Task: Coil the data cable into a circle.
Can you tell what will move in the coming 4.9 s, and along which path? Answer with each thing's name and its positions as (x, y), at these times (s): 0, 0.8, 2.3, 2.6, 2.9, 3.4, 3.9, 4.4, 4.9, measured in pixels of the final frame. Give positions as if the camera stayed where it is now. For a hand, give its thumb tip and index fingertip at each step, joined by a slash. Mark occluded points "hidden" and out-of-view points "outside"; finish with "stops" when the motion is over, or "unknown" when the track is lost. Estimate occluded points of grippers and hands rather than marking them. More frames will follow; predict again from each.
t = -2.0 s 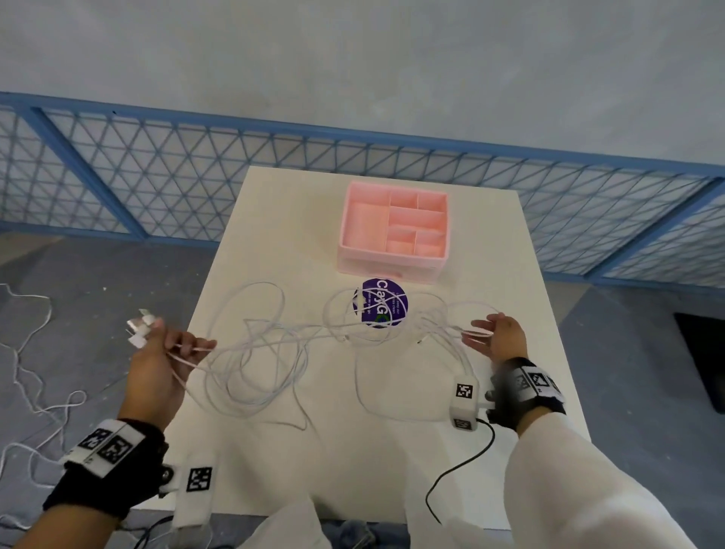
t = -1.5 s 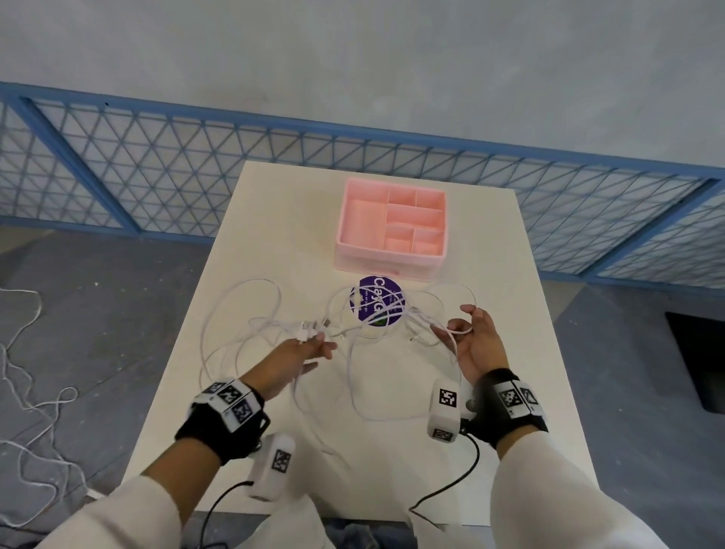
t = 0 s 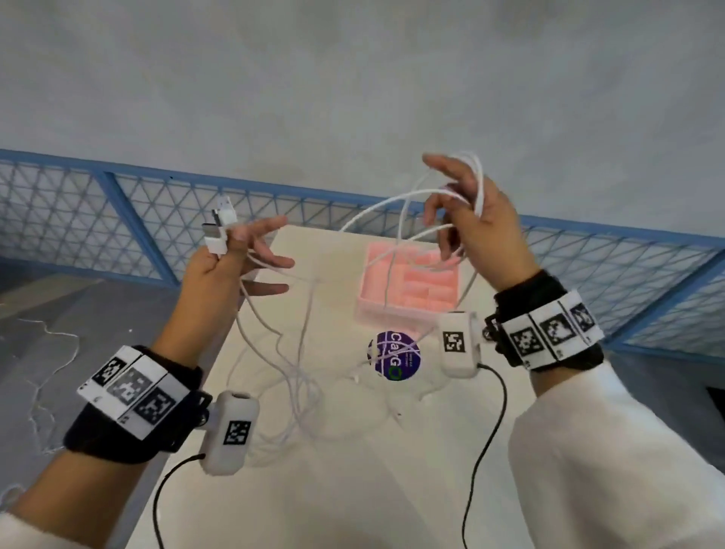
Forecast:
bunch of white data cables: (312, 374) (466, 350) (427, 362) (402, 363) (377, 372) (395, 378) (361, 372) (374, 385) (341, 384)
left hand: (246, 222)/(275, 254) (417, 269)/(429, 298) (427, 315)/(425, 304) (381, 306)/(396, 302) (375, 297)/(396, 300) (417, 304)/(417, 299) (341, 273)/(364, 286) (388, 261)/(405, 280) (341, 212)/(372, 239)
right hand: (443, 191)/(423, 163) (539, 279)/(528, 272) (463, 316)/(450, 310) (578, 304)/(578, 293) (508, 319)/(504, 284) (407, 328)/(399, 323) (556, 318)/(543, 321) (452, 316)/(483, 273) (371, 367)/(368, 365)

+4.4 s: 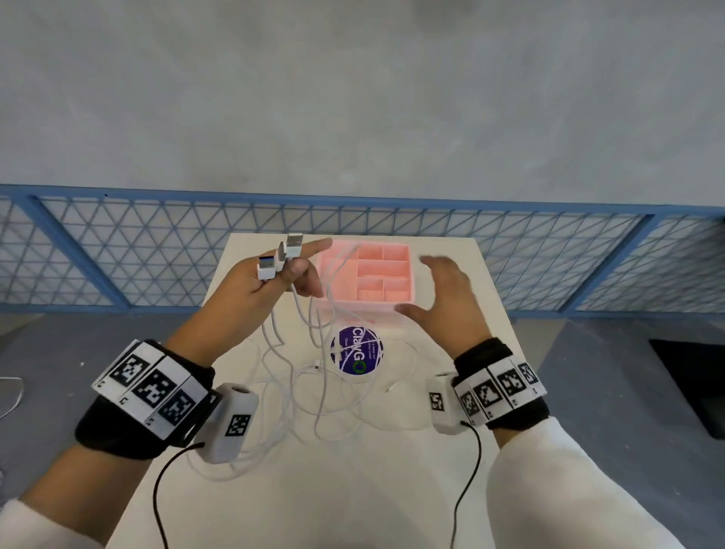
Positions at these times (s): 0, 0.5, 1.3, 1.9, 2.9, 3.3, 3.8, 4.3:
bunch of white data cables: (308, 379) (282, 384) (335, 373) (356, 360) (299, 383) (318, 378) (342, 396) (320, 416)
left hand: (309, 255)/(332, 272) (250, 211)/(290, 236) (281, 250)/(298, 280) (329, 221)/(366, 230) (284, 240)/(318, 248) (290, 232)/(304, 269) (246, 280)/(251, 301) (310, 316)/(305, 361)
right hand: (395, 302)/(420, 259) (320, 363)/(318, 362) (444, 260)/(425, 272) (382, 327)/(386, 315) (307, 274)/(307, 247) (298, 316)/(286, 332) (342, 339)/(350, 342) (299, 377)/(314, 348)

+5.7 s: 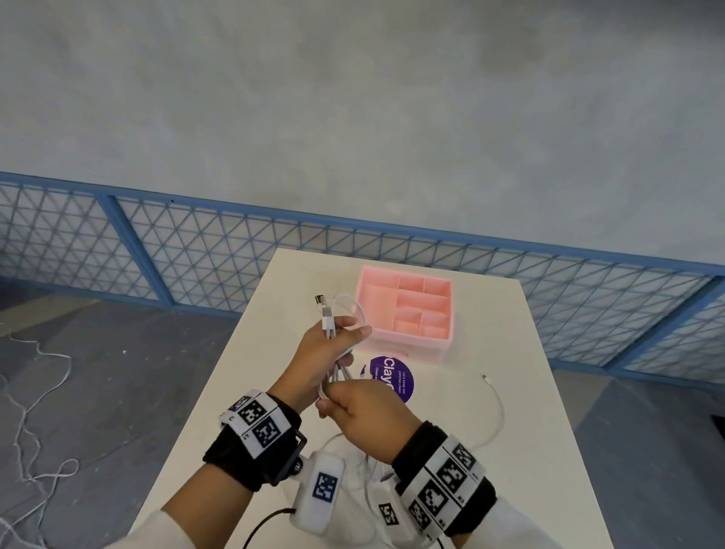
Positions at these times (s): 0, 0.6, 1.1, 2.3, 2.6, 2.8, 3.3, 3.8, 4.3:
bunch of white data cables: (335, 374) (339, 421) (325, 322) (282, 315) (317, 354) (337, 362) (314, 359) (313, 360) (338, 348)
left hand: (365, 326)/(353, 324) (348, 364)/(339, 358) (291, 247)/(284, 253) (276, 248)/(298, 243) (330, 292)/(336, 302) (357, 301)/(361, 312) (345, 331)/(336, 329) (332, 313)/(337, 339) (339, 300)/(363, 327)
right hand: (319, 399)/(331, 414) (346, 410)/(332, 405) (378, 392)/(374, 387) (378, 405)/(371, 411) (406, 363)/(397, 361) (369, 357)/(366, 353) (404, 340)/(410, 340) (399, 315)/(399, 309) (356, 351)/(352, 323)

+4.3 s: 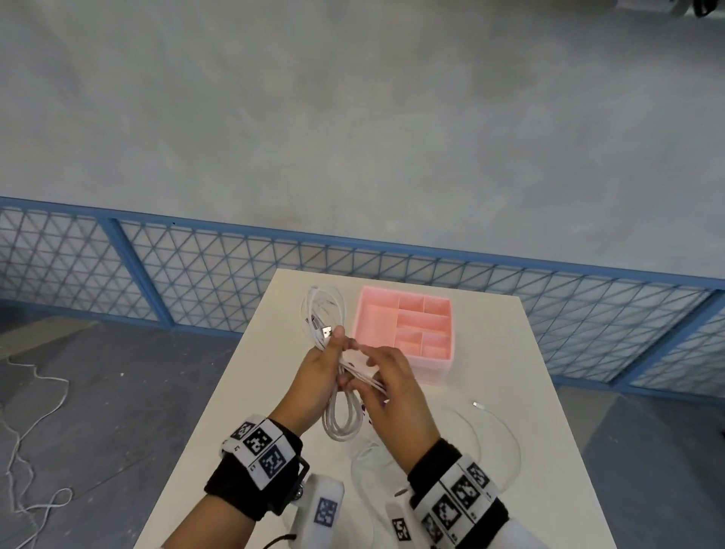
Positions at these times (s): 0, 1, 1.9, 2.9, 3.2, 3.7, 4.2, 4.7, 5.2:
bunch of white data cables: (338, 374) (327, 376) (311, 384) (313, 370) (288, 340) (346, 388) (308, 378) (323, 383) (343, 387)
left hand: (338, 324)/(363, 351) (335, 323)/(339, 360) (335, 336)/(331, 359) (308, 319)/(318, 349) (284, 300)/(293, 327) (349, 343)/(366, 370) (332, 329)/(323, 355) (355, 360)/(338, 380) (357, 344)/(369, 377)
right hand: (356, 376)/(352, 348) (351, 414)/(345, 417) (422, 338)/(435, 367) (385, 402)/(379, 414) (377, 438)/(382, 450) (347, 387)/(370, 375) (393, 396)/(395, 397) (405, 330)/(402, 344) (351, 362)/(338, 349)

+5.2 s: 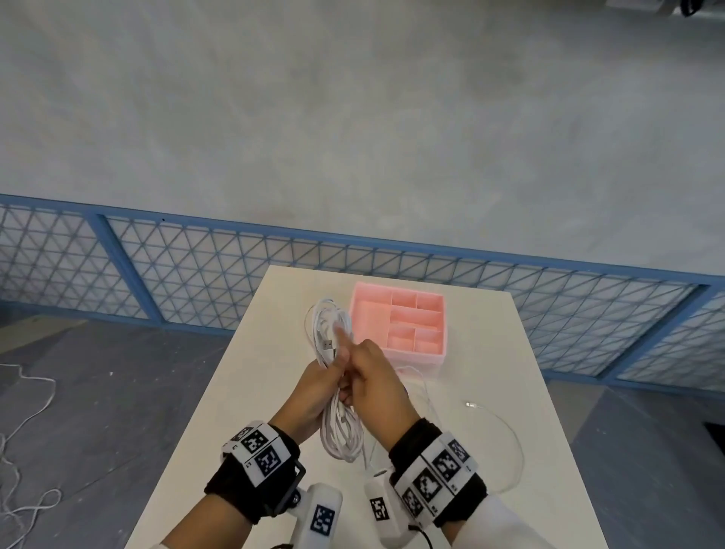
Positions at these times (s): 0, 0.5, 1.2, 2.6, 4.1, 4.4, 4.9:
bunch of white data cables: (336, 383) (342, 387) (280, 349) (320, 359) (228, 321) (257, 317) (223, 324)
left hand: (351, 339)/(362, 373) (359, 353)/(359, 379) (288, 309)/(294, 341) (335, 324)/(345, 357) (222, 281)/(244, 301) (255, 278)/(276, 299) (217, 289)/(239, 307)
right hand: (345, 357)/(332, 344) (368, 379)/(348, 337) (412, 371)/(403, 363) (365, 391)/(362, 397) (464, 410)/(463, 379) (405, 381)/(372, 351) (390, 408)/(382, 399)

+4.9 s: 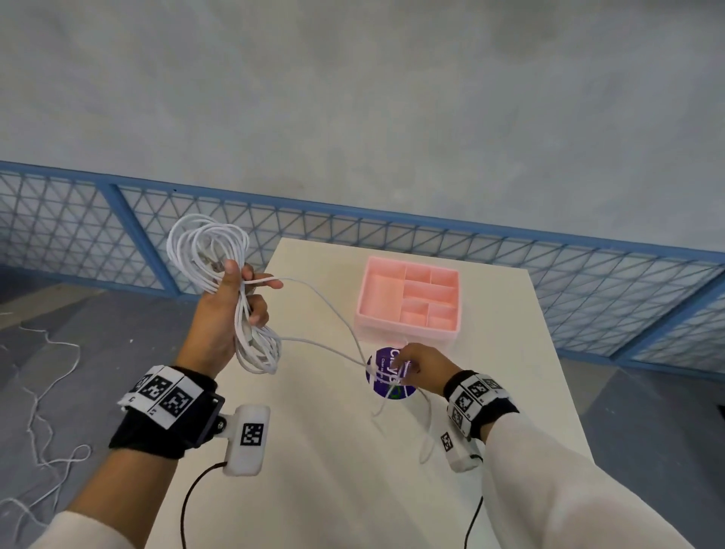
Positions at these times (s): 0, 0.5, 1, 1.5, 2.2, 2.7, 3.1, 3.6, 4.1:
bunch of white data cables: (236, 294) (217, 292) (322, 291) (295, 289) (342, 358) (335, 344) (347, 341) (317, 298) (300, 289)
left hand: (230, 258)/(251, 277) (208, 256)/(230, 275) (334, 259)/(358, 283) (325, 277)/(318, 293) (377, 327)/(373, 338) (364, 321)/(363, 317) (366, 314)/(366, 331) (329, 269)/(346, 279) (321, 273)/(316, 288)
right hand: (402, 381)/(394, 373) (489, 392)/(489, 387) (360, 334)/(357, 305) (388, 375)/(373, 375) (360, 344)/(391, 321) (420, 300)/(413, 292) (356, 322)/(349, 298) (386, 322)/(386, 308) (370, 377)/(356, 375)

